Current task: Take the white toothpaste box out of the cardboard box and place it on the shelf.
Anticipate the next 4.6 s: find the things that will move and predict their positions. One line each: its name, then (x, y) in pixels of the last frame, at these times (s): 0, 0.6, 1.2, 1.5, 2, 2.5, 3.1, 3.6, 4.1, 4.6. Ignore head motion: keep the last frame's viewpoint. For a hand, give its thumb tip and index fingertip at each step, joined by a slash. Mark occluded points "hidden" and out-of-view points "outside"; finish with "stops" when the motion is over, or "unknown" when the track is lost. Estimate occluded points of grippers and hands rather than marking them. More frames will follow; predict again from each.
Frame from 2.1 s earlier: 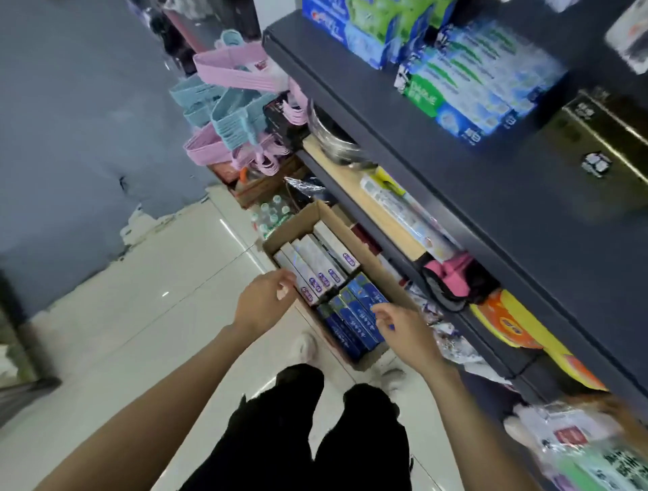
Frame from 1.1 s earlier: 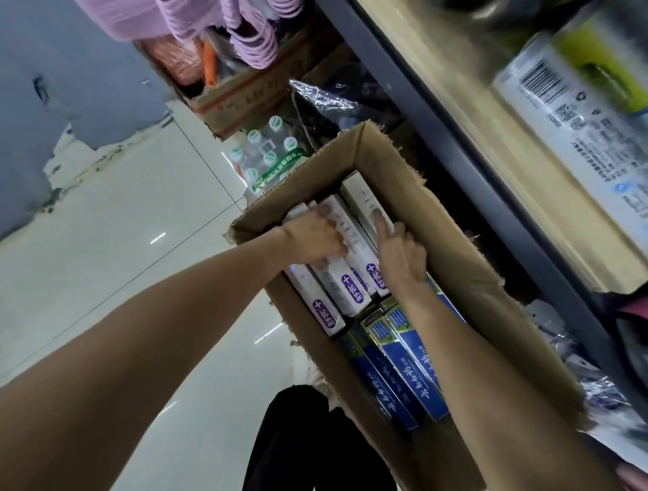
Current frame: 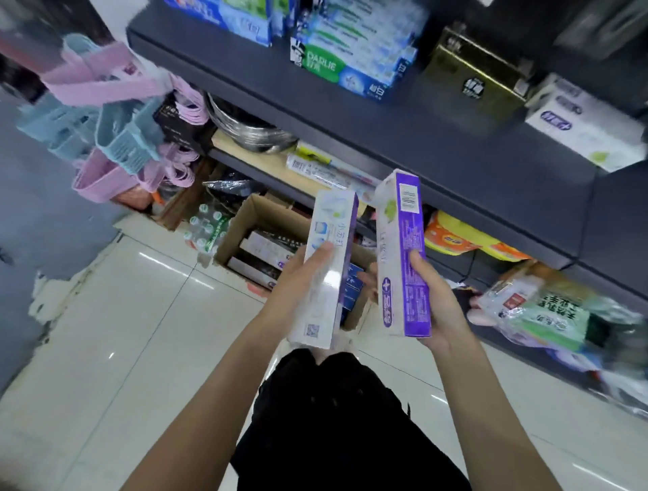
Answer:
white and purple toothpaste box: (402, 253) (515, 264) outside (640, 165) (600, 159) (591, 144) stops
white and purple toothpaste box: (325, 267) (438, 257) (491, 232) (501, 225) (486, 230) (526, 216) (573, 202) (597, 200) (590, 159) (584, 163)
left hand: (330, 243)/(338, 246) (488, 258)/(453, 219) (543, 239)/(508, 192) (549, 234)/(523, 187) (536, 233)/(498, 192) (576, 221)/(545, 174) (584, 183)/(565, 185) (573, 160)/(563, 149) (574, 145)/(534, 123) (345, 265)/(340, 255)
right hand: (406, 253)/(378, 253) (534, 265)/(517, 259) outside outside (640, 179)/outside (633, 207)/outside (594, 271)/(619, 209) outside/(638, 216) (618, 191)/outside (440, 277)/(426, 271)

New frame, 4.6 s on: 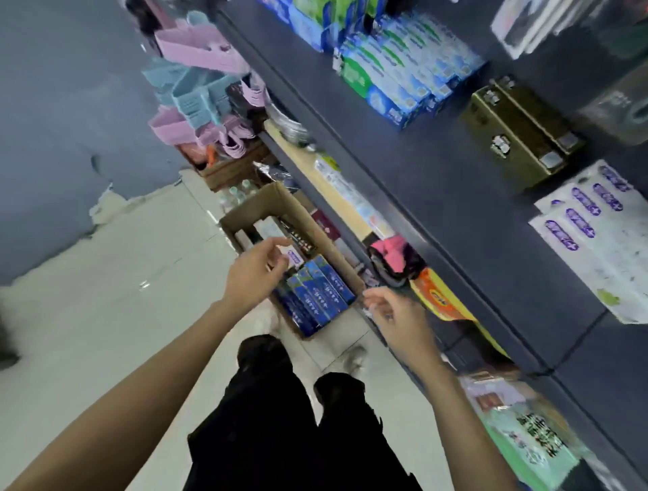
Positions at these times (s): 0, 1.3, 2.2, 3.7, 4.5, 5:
pair of white and purple toothpaste boxes: (278, 241) (259, 224) (330, 245) (564, 281) hidden hidden
white and purple toothpaste box: (245, 241) (245, 241) (245, 241) (245, 241) (245, 241) (255, 258)
left hand: (286, 255)/(289, 246) (251, 214)/(245, 206) (335, 252)/(352, 246) (550, 284)/(558, 269) (229, 247)/(223, 237) (239, 249)/(222, 231)
right hand: (374, 309)/(362, 297) (247, 234)/(274, 205) (368, 249)/(352, 196) (577, 327)/(600, 307) (303, 267)/(300, 260) (248, 257)/(256, 239)

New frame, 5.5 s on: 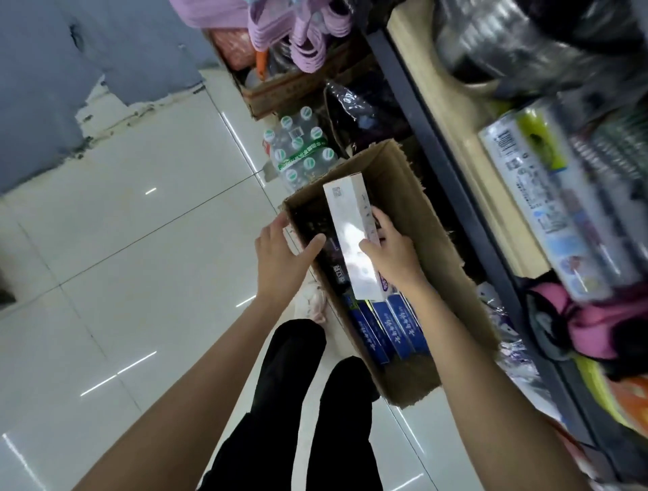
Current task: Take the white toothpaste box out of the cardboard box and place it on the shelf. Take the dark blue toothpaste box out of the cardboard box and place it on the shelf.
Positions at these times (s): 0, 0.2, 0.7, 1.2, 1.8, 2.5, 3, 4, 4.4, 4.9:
white and purple toothpaste box: (357, 237) (459, 269) hidden outside outside stops
dark blue toothpaste box: (408, 297) (408, 297) (408, 297) (408, 297) (408, 297) (408, 297) (408, 297) (406, 310) (441, 343) outside
dark blue toothpaste box with green end: (391, 315) (391, 315) (391, 315) (391, 315) (391, 315) (391, 315) (391, 315) (373, 306) (383, 313) outside
left hand: (321, 235)/(285, 210) (466, 283)/(415, 217) unknown
right hand: (360, 241)/(367, 206) (442, 280)/(473, 230) unknown

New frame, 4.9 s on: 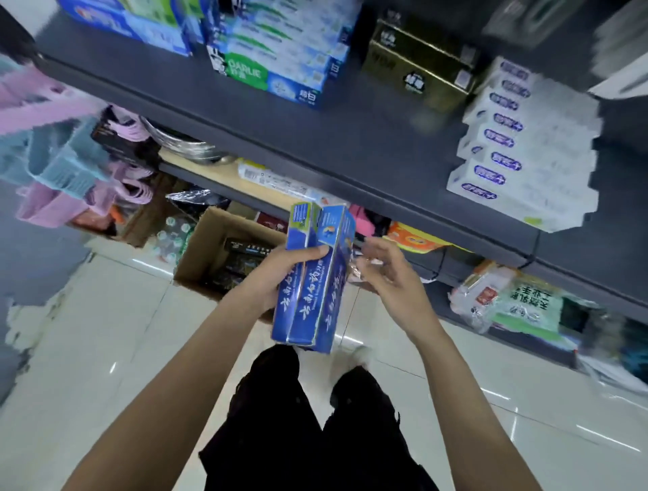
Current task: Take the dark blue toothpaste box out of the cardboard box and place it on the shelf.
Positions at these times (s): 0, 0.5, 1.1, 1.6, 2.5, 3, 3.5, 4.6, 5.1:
dark blue toothpaste box: (332, 278) (531, 346) outside outside outside stops
dark blue toothpaste box with green end: (298, 273) (494, 334) (557, 296) (576, 282) (635, 268) outside outside hidden hidden
dark blue toothpaste box with green end: hidden (297, 291) (297, 291) (297, 291) (297, 291) (297, 291) (297, 291) (292, 290) (308, 274)
dark blue toothpaste box with green end: hidden hidden (292, 311) (292, 311) (292, 311) (292, 311) (292, 311) (292, 311) (290, 297)
left hand: (327, 254)/(328, 253) (561, 330)/(546, 305) (607, 277)/(588, 273) (630, 265)/(604, 253) (634, 219)/outside outside (578, 239)/(553, 216) (274, 299)/(269, 283) unknown
right hand: (359, 260)/(360, 239) (547, 284)/(532, 251) outside outside outside outside outside (281, 299)/(288, 267) (306, 282)/(307, 262)

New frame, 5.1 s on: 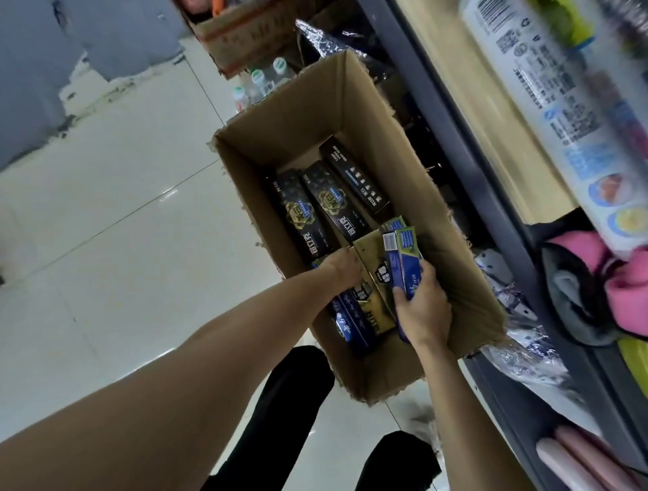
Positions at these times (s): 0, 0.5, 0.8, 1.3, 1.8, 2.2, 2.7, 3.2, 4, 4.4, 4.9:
dark blue toothpaste box with green end: (405, 275) (485, 361) hidden hidden hidden hidden hidden hidden hidden hidden hidden
dark blue toothpaste box with green end: (360, 300) (379, 278) outside hidden hidden hidden hidden hidden hidden hidden hidden
dark blue toothpaste box with green end: (431, 277) (431, 277) (431, 277) (431, 277) (431, 277) (431, 277) (431, 277) (431, 277) (431, 277) (431, 277) (403, 246)
right hand: (396, 287)/(420, 259) (472, 353)/(502, 311) unknown

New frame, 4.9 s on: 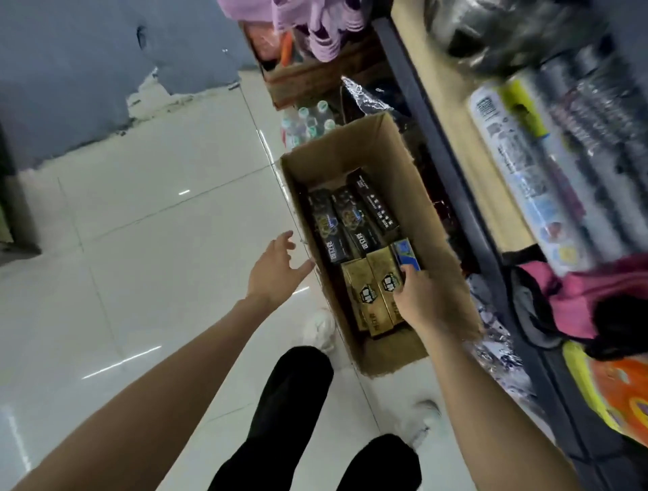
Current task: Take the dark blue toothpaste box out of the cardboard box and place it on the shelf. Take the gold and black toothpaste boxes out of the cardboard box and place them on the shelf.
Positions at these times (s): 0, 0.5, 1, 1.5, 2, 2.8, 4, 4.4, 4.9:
dark blue toothpaste box with green end: (407, 260) (400, 267) (438, 310) hidden outside hidden hidden hidden hidden
gold toothpaste box: (389, 283) (389, 283) (389, 283) (389, 283) (389, 283) (389, 283) (380, 276) (385, 277) (405, 268)
gold toothpaste box: (367, 296) (367, 296) (367, 296) (367, 296) (367, 296) (367, 296) (367, 296) (368, 288) (379, 282)
left hand: (314, 256)/(292, 229) (322, 256)/(312, 230) (447, 349)/(443, 284) unknown
right hand: (396, 288)/(400, 269) (396, 290)/(395, 256) (434, 326)/(476, 294) unknown

